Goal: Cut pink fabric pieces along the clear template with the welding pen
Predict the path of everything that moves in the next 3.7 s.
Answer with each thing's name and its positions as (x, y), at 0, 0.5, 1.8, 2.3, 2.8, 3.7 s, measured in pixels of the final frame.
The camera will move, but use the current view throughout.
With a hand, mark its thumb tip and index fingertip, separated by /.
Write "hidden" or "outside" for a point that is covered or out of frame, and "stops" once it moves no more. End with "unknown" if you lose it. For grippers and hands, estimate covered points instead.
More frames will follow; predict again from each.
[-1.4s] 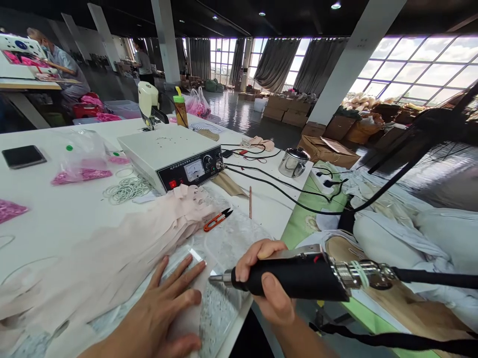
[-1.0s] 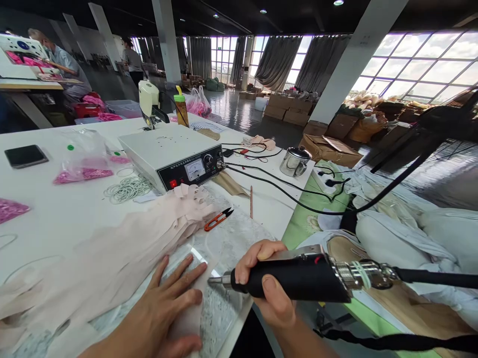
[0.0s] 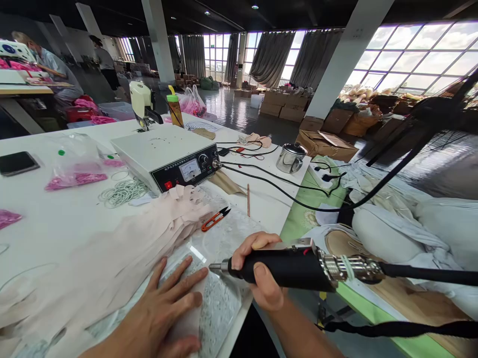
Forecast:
black welding pen: (284, 268) (284, 274) (308, 272) (306, 266) (290, 262) (290, 262)
pale pink fabric piece: (185, 324) (185, 324) outside outside outside hidden
left hand: (199, 335)/(197, 308) (198, 337)/(197, 308) (145, 342)/(158, 330) (144, 339)/outside outside unknown
right hand: (258, 264)/(257, 252) (261, 274)/(255, 259) (291, 255)/(286, 247) (285, 259)/(282, 238) outside/(162, 341) unknown

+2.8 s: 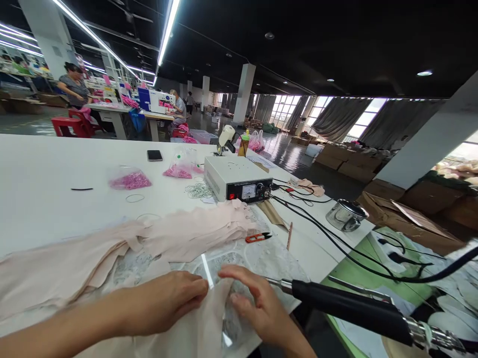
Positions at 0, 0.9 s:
pale pink fabric piece: (183, 333) outside
left hand: (199, 298)/(188, 310) outside
right hand: (234, 302)/(220, 287) (107, 269)/(112, 274)

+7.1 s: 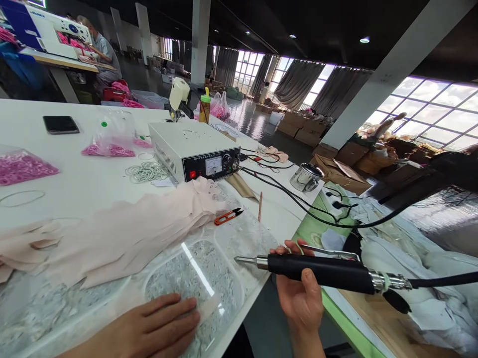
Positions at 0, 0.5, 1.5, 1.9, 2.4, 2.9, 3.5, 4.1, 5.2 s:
black welding pen: (317, 272) (329, 286) (313, 296) (312, 295) (309, 289) (301, 286) (288, 302) (285, 300) (311, 316)
right hand: (309, 264)/(302, 246) (327, 276)/(306, 254) (298, 296)/(283, 282) (296, 295)/(281, 282) (294, 286)/(281, 278) (282, 282)/(272, 277) (270, 301)/(259, 291) (268, 300)/(259, 290) (288, 310)/(277, 296)

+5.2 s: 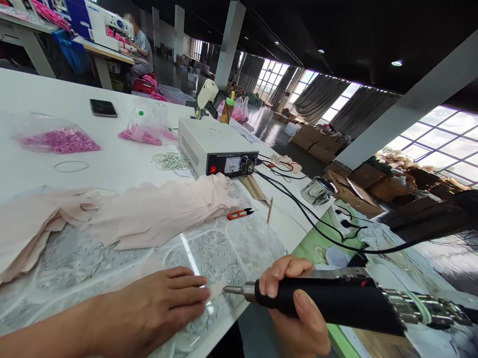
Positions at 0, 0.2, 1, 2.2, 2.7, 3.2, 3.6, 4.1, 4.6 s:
black welding pen: (323, 299) (324, 303) (324, 277) (326, 264) (319, 256) (321, 252) (320, 251) (332, 269) (317, 274)
pale pink fabric piece: (138, 276) (139, 274) (124, 319) (132, 301) stops
left hand: (182, 319)/(207, 317) (184, 310)/(211, 305) (183, 296)/(212, 270) (171, 298)/(220, 271) (181, 302)/(211, 277) (179, 304)/(189, 281) (179, 295)/(192, 283) (179, 305)/(193, 289) (180, 307)/(195, 294)
right hand: (302, 292)/(292, 281) (294, 294)/(286, 280) (290, 262)/(287, 254) (293, 249)/(287, 243) (290, 244)/(288, 238) (292, 242)/(287, 236) (294, 240)/(287, 235) (301, 256)/(294, 248) (287, 265)/(280, 255)

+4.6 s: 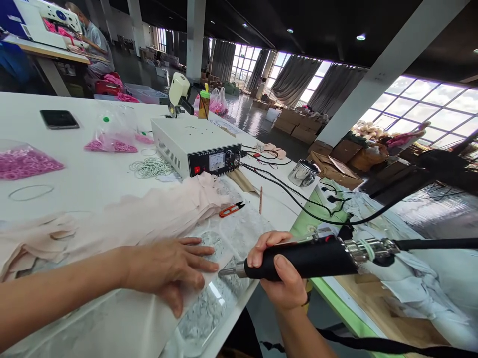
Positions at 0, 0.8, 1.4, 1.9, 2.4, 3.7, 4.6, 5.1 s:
black welding pen: (306, 259) (299, 267) (287, 267) (278, 279) (277, 287) (264, 303) (322, 278) (289, 237)
pale pink fabric piece: (134, 318) (134, 318) (134, 318) (134, 318) (134, 318) (134, 318) (128, 333) (156, 329)
left hand: (183, 316)/(196, 300) (184, 326)/(194, 303) (186, 326)/(195, 305) (183, 324)/(195, 301) (179, 322)/(197, 305) (178, 325)/(195, 308) (177, 347)/(195, 318) unknown
right hand: (278, 256)/(271, 247) (271, 261)/(265, 253) (259, 264)/(256, 261) (252, 278)/(246, 271) (252, 285)/(243, 276) (239, 305)/(231, 292) (298, 273)/(287, 262) (272, 235)/(266, 231)

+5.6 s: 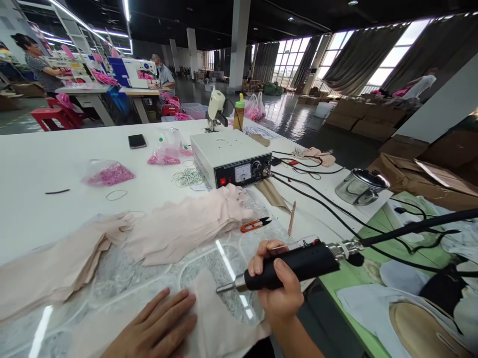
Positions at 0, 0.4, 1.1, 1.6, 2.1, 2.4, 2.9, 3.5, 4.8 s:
black welding pen: (295, 266) (279, 260) (280, 258) (274, 260) (266, 262) (265, 263) (265, 263) (269, 263) (257, 261)
left hand: (181, 352)/(199, 321) (185, 304)/(199, 309) unknown
right hand: (277, 260)/(270, 253) (262, 255)/(256, 249) (260, 255)/(254, 246) (256, 256)/(250, 246) (252, 256)/(246, 247) (252, 256)/(246, 248) (251, 257)/(245, 248) (252, 253)/(247, 245) (243, 254)/(238, 247)

